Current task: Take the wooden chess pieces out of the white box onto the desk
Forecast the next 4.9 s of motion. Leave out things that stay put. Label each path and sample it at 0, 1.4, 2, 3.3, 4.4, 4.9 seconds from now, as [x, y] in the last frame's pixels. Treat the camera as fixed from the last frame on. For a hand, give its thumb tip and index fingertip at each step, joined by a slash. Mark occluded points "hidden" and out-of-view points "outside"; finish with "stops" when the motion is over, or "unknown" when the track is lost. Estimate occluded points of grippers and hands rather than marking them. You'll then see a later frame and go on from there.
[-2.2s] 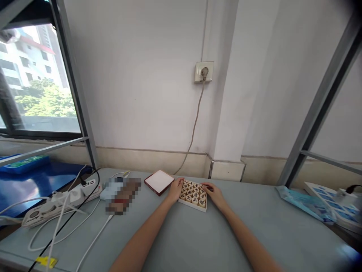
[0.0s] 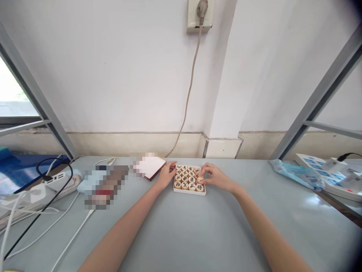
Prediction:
white box: [189, 180] [191, 179] [186, 181] [178, 181] stops
left hand: [175, 169]/[177, 162] [174, 170]/[175, 162] [170, 173]/[171, 165] [165, 170]/[170, 167] stops
right hand: [198, 181]/[199, 179] [202, 181]/[204, 180] [208, 173]/[203, 167] [185, 167]/[185, 165] [196, 170]/[195, 168] [187, 184]/[180, 178]

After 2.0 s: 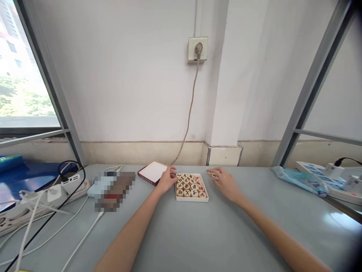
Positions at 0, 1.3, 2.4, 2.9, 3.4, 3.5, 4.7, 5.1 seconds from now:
white box: [191, 187] [184, 187] [184, 186] [183, 187] [184, 186] [183, 187] [185, 187] [185, 196]
wooden chess piece with black character: hidden hidden [186, 185] [185, 185] [197, 179] [203, 180] hidden hidden
wooden chess piece with black character: [195, 193] [195, 193] [195, 193] [195, 193] [195, 193] [195, 193] [211, 184] hidden
left hand: [176, 178]/[176, 170] [171, 175]/[175, 173] [171, 175]/[175, 173] [171, 175]/[175, 173] [170, 175]/[175, 173] [170, 175]/[175, 173] [171, 176]/[175, 174] [174, 179]/[177, 180]
right hand: [212, 177]/[207, 172] [190, 172]/[189, 171] [200, 175]/[199, 174] [193, 187]/[186, 182] [196, 183]/[193, 178] [203, 183]/[199, 181] [211, 189]/[208, 189] [194, 180]/[190, 176]

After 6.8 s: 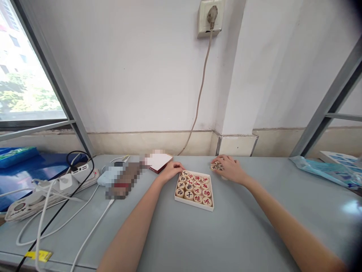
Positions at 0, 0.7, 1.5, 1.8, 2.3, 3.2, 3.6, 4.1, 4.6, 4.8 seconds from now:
wooden chess piece with black character: [189, 194] [189, 194] [189, 194] [188, 194] [220, 178] hidden hidden hidden hidden hidden
wooden chess piece with black character: [184, 174] [184, 174] [184, 174] [184, 174] [184, 174] [191, 166] [208, 164] hidden hidden hidden
wooden chess piece with black character: [183, 178] [183, 178] [183, 178] [183, 178] [183, 178] [183, 178] [183, 178] [184, 178] [209, 169] hidden
right hand: [215, 168]/[213, 165] [194, 189]/[191, 182] [198, 199]/[191, 191] [193, 201]/[186, 194] [222, 183]/[218, 177] [191, 167]/[191, 166] [208, 163]/[204, 161] [183, 180]/[181, 176] [207, 169]/[206, 168] [197, 168]/[193, 166]

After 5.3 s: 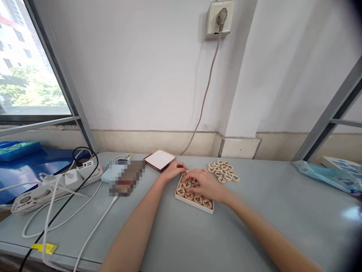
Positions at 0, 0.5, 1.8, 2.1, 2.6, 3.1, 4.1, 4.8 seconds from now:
wooden chess piece with black character: [186, 184] [212, 173] hidden hidden hidden hidden hidden hidden
wooden chess piece with black character: [180, 191] [180, 191] [217, 179] hidden hidden hidden hidden hidden
right hand: [187, 187]/[185, 183] [211, 174]/[209, 173] [217, 184]/[212, 181] [209, 169]/[203, 164] [213, 170]/[209, 164] [217, 163]/[217, 158] [210, 168]/[207, 169] [204, 180]/[203, 179]

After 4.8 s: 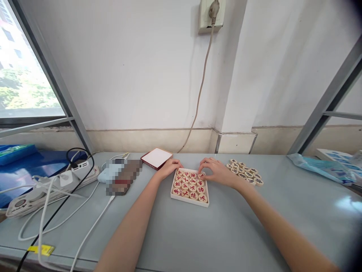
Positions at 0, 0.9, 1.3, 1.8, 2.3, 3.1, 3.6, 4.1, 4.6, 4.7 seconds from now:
wooden chess piece with red character: [201, 176] [215, 166] hidden hidden hidden hidden hidden hidden hidden hidden
wooden chess piece with red character: [201, 183] [201, 183] [201, 183] [200, 182] [219, 170] hidden hidden hidden hidden hidden
wooden chess piece with red character: [201, 190] [201, 190] [201, 190] [201, 190] [201, 190] [201, 190] [201, 190] [206, 172] [217, 172] [220, 171]
right hand: [200, 177]/[200, 175] [214, 166]/[214, 167] [212, 165]/[209, 164] [199, 185]/[200, 183] [218, 168]/[220, 170] [203, 178]/[204, 181] [202, 193]/[199, 189] [207, 174]/[203, 170] [216, 173]/[215, 173] [219, 172]/[218, 172]

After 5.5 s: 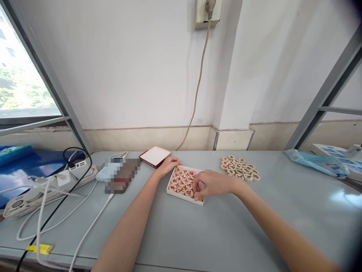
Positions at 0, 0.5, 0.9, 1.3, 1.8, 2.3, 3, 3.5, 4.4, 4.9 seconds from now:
wooden chess piece with red character: [198, 196] [210, 172] [221, 175] [226, 175] hidden hidden hidden hidden hidden hidden
wooden chess piece with red character: [192, 173] [192, 173] [192, 173] [192, 173] [192, 172] [213, 161] [218, 159] [218, 159] [218, 158] hidden
wooden chess piece with red character: hidden [190, 179] [190, 179] [190, 179] [190, 179] [190, 179] [190, 179] [190, 179] [192, 177] [218, 162]
right hand: [196, 201]/[198, 197] [208, 173]/[209, 172] [219, 173]/[219, 170] [214, 165]/[213, 164] [194, 175]/[190, 173] [212, 160]/[214, 161] [219, 157]/[219, 159] [221, 156]/[219, 161] [194, 180]/[192, 177] [218, 161]/[220, 161]

